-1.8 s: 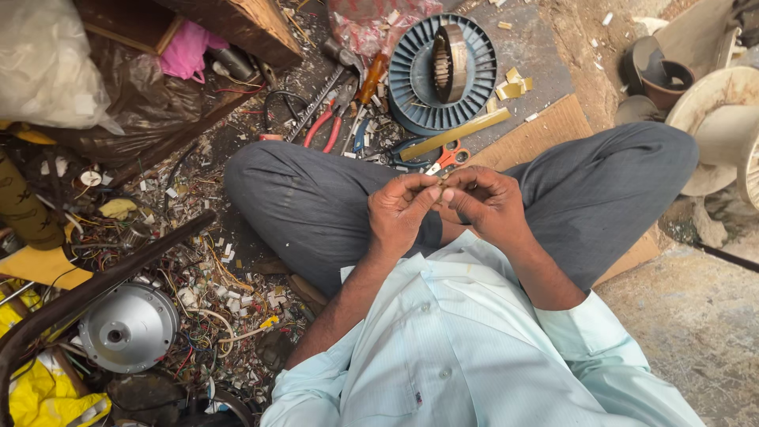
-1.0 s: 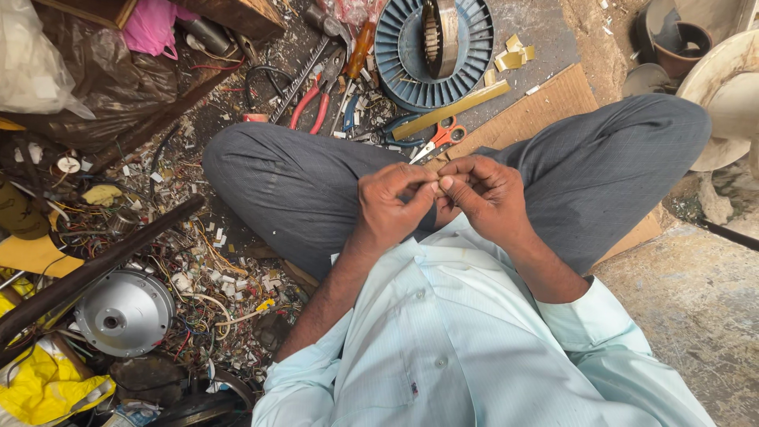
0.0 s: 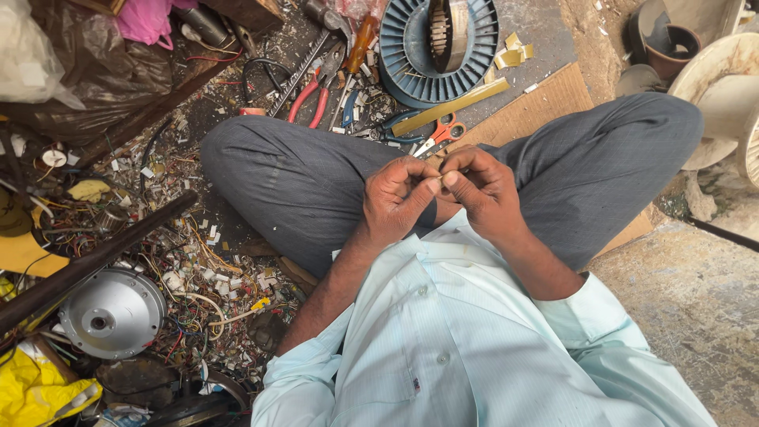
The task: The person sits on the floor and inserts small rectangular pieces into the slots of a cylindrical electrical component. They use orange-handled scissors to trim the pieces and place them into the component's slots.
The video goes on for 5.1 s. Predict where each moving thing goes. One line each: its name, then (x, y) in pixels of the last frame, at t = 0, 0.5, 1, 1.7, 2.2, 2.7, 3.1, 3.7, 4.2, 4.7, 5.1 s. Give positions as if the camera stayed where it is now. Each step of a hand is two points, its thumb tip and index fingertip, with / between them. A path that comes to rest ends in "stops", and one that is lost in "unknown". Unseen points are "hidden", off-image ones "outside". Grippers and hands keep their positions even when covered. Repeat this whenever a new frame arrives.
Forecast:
small gold insulation paper piece: (441, 180) (430, 175) (423, 168) (428, 168) (428, 168) (429, 170) (430, 166) (439, 167) (430, 164) (425, 166) (438, 173)
left hand: (437, 182)/(436, 178) (422, 169)/(427, 172) (416, 167)/(415, 160) (424, 168)/(421, 161) (424, 169)/(424, 162) (424, 170)/(423, 167) (428, 167)/(424, 167) (436, 185)/(432, 173) (423, 171)/(420, 165) (418, 168)/(416, 166) (427, 190)/(434, 182)
right hand: (447, 177)/(447, 174) (439, 178)/(441, 175) (429, 171)/(430, 168) (436, 168)/(432, 163) (436, 166)/(431, 165) (436, 167)/(433, 169) (438, 164)/(436, 165) (445, 158)/(440, 162) (441, 159)/(440, 160) (434, 169)/(434, 161) (446, 169)/(449, 167)

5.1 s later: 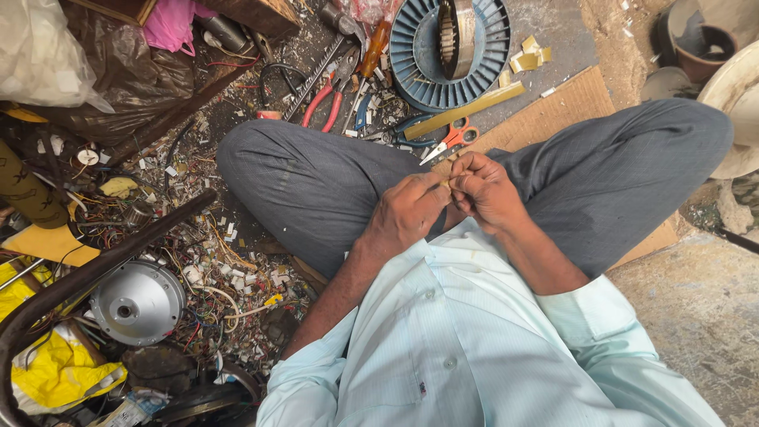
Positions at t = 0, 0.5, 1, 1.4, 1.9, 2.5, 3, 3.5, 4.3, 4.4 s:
slotted metal stator ring: (457, 38) (457, 38) (457, 38) (480, 72) (479, 154) (453, 171) stops
small gold insulation paper piece: (446, 184) (431, 196) (420, 179) (408, 179) (442, 180) (427, 175) stops
left hand: (435, 200)/(442, 193) (426, 200)/(424, 194) (417, 185)/(411, 173) (406, 185)/(399, 175) (436, 186)/(431, 174) (423, 175)/(420, 169) (419, 179)/(421, 171) (427, 178)/(428, 167) (421, 174)/(416, 167) (422, 173)/(416, 170)
right hand: (455, 180)/(458, 177) (437, 196)/(436, 192) (455, 152)/(487, 85) (456, 129)/(485, 22) (535, 165)/(451, 118) (463, 229)/(445, 123) (455, 221)/(445, 119) (457, 221)/(447, 117) stops

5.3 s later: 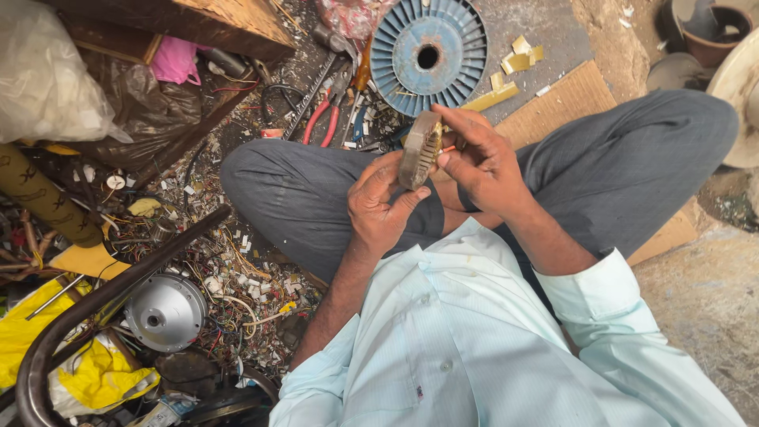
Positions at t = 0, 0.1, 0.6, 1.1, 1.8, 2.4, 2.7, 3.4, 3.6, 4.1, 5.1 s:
slotted metal stator ring: (421, 149) (422, 147) (430, 150) (449, 152) (517, 122) (505, 129) (476, 140) (455, 147) (446, 126) (407, 59) (420, 55)
orange-handled scissors: hidden hidden hidden hidden (459, 138) (382, 158) (386, 142) (343, 133) (304, 139) (334, 119) (454, 172)
left hand: (425, 190)/(413, 158) (426, 187)/(414, 156) (435, 186)/(425, 161) (425, 198)/(410, 161) (441, 148)/(438, 144) (407, 161)/(404, 157) (413, 138)/(406, 127) (363, 133)/(365, 123) (325, 132)/(326, 127) (355, 123)/(354, 117) (435, 165)/(437, 156)
right hand: (443, 156)/(438, 111) (443, 157)/(440, 111) (439, 156)/(440, 110) (443, 152)/(442, 107) (500, 114)/(510, 61) (488, 120)/(500, 75) (462, 132)/(476, 87) (455, 132)/(468, 97) (445, 98)/(461, 72) (419, 38)/(426, 8) (510, 72)/(511, 60)

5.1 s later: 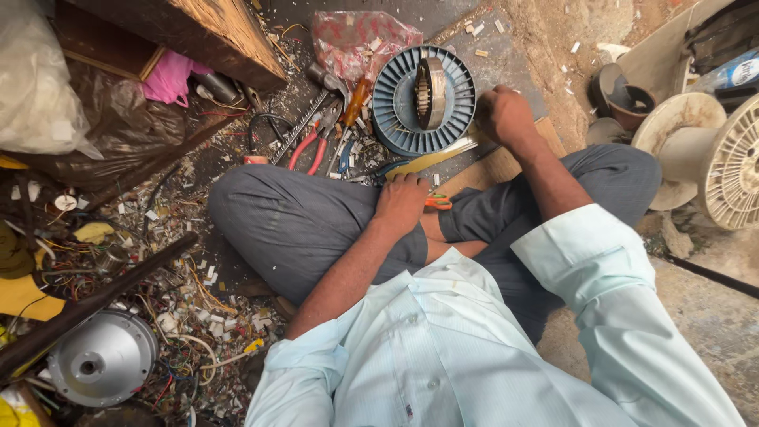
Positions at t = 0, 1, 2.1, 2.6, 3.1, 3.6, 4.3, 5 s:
small gold insulation paper piece: hidden (429, 196) (426, 218) (429, 218) (428, 215) stops
left hand: (417, 195)/(418, 187) (421, 203)/(426, 198) (421, 213)/(422, 208) (426, 215)/(425, 209) (428, 220)/(423, 215) (412, 210)/(418, 209) (415, 210)/(414, 207) (416, 211)/(418, 200)
right hand: (480, 117)/(480, 107) (436, 204)/(432, 192) (435, 211)/(430, 208) (437, 210)/(434, 208) (437, 212)/(432, 211) (432, 212)/(426, 209) stops

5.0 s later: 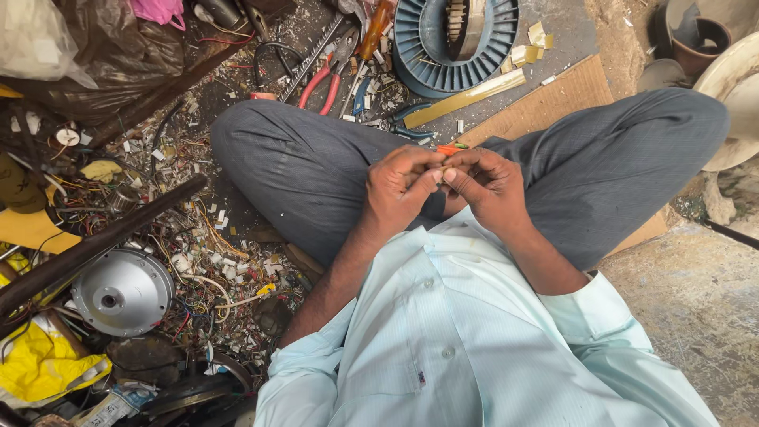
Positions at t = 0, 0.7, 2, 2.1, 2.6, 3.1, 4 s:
left hand: (435, 170)/(439, 158) (438, 175)/(438, 168) (436, 181)/(443, 182) (449, 219)/(448, 212) (515, 340)/(514, 329) (493, 330)/(500, 327) (433, 185)/(434, 177)
right hand: (449, 174)/(447, 167) (452, 173)/(447, 167) (457, 179)/(453, 181) (477, 228)/(474, 218) outside outside/(532, 394) (451, 186)/(454, 171)

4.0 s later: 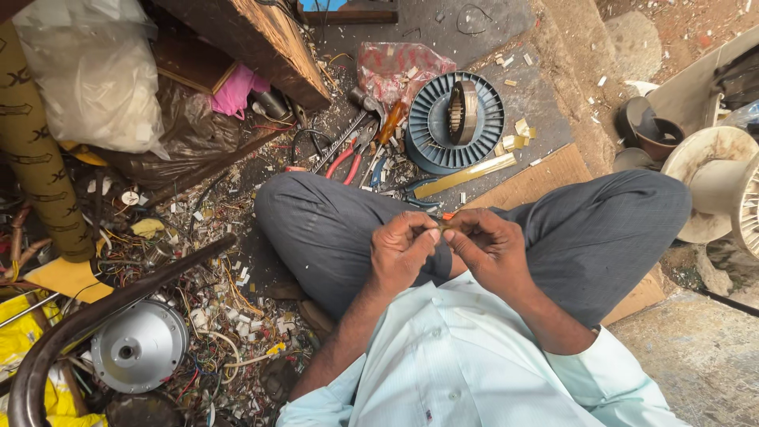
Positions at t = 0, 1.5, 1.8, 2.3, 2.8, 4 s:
slotted metal stator ring: (463, 113) (463, 113) (471, 134) (466, 188) (452, 195) (454, 192)
small gold insulation paper piece: (441, 230) (413, 214) (409, 219) (426, 208) (424, 205) (426, 201)
left hand: (433, 236)/(434, 228) (410, 220)/(410, 207) (404, 220)/(402, 210) (412, 215)/(410, 205) (420, 209)/(419, 200) (424, 202)/(423, 198)
right hand: (449, 235)/(451, 223) (458, 181)/(500, 89) (451, 169)/(479, 87) (472, 237)/(467, 146) (449, 247)/(447, 162) (444, 241)/(449, 159)

